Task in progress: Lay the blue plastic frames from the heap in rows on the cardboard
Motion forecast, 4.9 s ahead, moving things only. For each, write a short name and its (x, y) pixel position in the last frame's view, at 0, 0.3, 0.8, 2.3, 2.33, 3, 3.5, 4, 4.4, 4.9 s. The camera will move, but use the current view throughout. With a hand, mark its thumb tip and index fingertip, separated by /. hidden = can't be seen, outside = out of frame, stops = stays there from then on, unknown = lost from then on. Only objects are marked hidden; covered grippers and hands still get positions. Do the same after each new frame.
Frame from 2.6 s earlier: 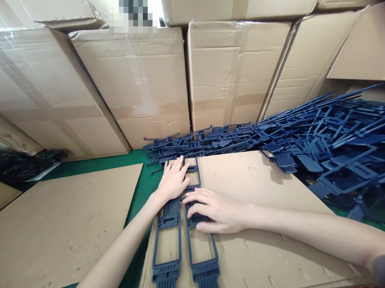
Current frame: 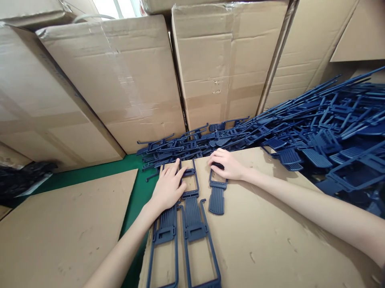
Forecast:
right hand: (212, 167)/(210, 167) (215, 170)/(209, 170) (229, 157)/(225, 163) (220, 157)/(222, 153) (220, 157)/(222, 154) (220, 156)/(222, 155) (220, 156)/(221, 155) (220, 157)/(221, 155) (208, 143)/(207, 140) (196, 137)/(197, 136)

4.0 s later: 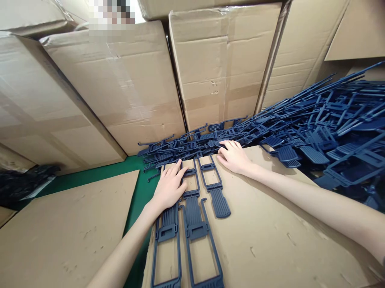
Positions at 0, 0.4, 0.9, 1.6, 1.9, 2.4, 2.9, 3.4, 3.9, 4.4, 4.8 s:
blue plastic frame with ribbed paddle: hidden hidden (196, 138) (208, 97) (233, 116) (240, 177) (239, 180) (242, 220) (243, 257) (242, 268) (241, 268)
right hand: (219, 156)/(220, 154) (207, 142)/(206, 140) (195, 137)/(196, 136) (215, 110)/(216, 112) (228, 124)/(232, 124) (241, 159)/(238, 163) (233, 163)/(231, 162) (230, 192)/(226, 185) (228, 219)/(225, 213) (230, 229)/(226, 224) (229, 233)/(220, 222)

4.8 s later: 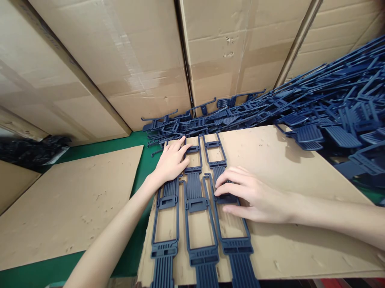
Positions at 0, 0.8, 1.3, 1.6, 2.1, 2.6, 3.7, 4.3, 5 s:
right hand: (227, 208)/(219, 198) (240, 255)/(216, 237) (239, 252)/(215, 236) (239, 252)/(215, 237) (236, 244)/(212, 212) (249, 134)/(259, 113) (259, 124)/(257, 119) (261, 126)/(254, 125) (214, 126)/(212, 122)

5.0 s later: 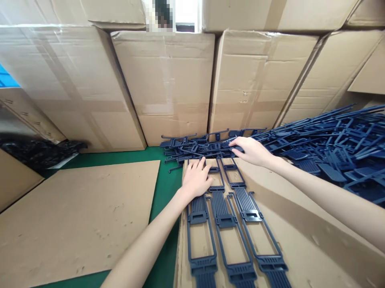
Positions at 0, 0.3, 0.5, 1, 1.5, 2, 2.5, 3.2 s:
blue plastic frame with ribbed paddle: hidden hidden (182, 144) (192, 131) (296, 178) (280, 203) (272, 201) (256, 188)
right hand: (233, 150)/(231, 147) (192, 149)/(195, 143) (191, 150)/(193, 145) (206, 126)/(208, 127) (291, 150)/(289, 158) (259, 166)/(257, 173) (256, 164)/(251, 169) (253, 157)/(257, 164)

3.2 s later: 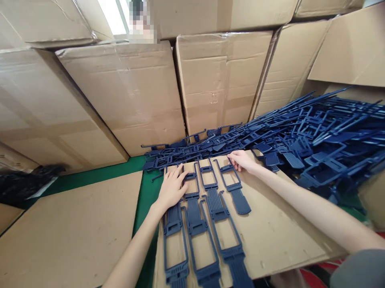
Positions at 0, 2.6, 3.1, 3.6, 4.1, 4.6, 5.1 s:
right hand: (229, 157)/(233, 163) (226, 171)/(224, 172) (227, 170)/(223, 172) stops

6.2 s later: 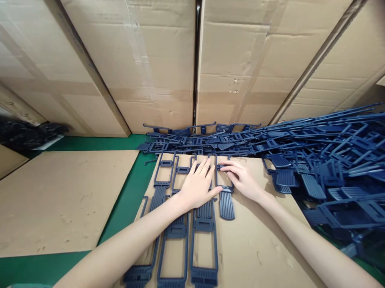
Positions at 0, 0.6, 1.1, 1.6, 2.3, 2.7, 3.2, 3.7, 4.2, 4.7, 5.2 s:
blue plastic frame with ribbed paddle: hidden hidden hidden hidden hidden hidden (190, 144) (194, 138) (209, 92) (209, 92) (286, 125)
right hand: (229, 172)/(221, 172) (226, 174)/(218, 171) (226, 175)/(218, 173) (236, 164)/(234, 156) (237, 165)/(236, 161) (217, 154)/(215, 150) (201, 145)/(199, 144) (208, 135)/(206, 137) (220, 105)/(215, 113) (216, 111)/(210, 112) (262, 142)/(254, 103)

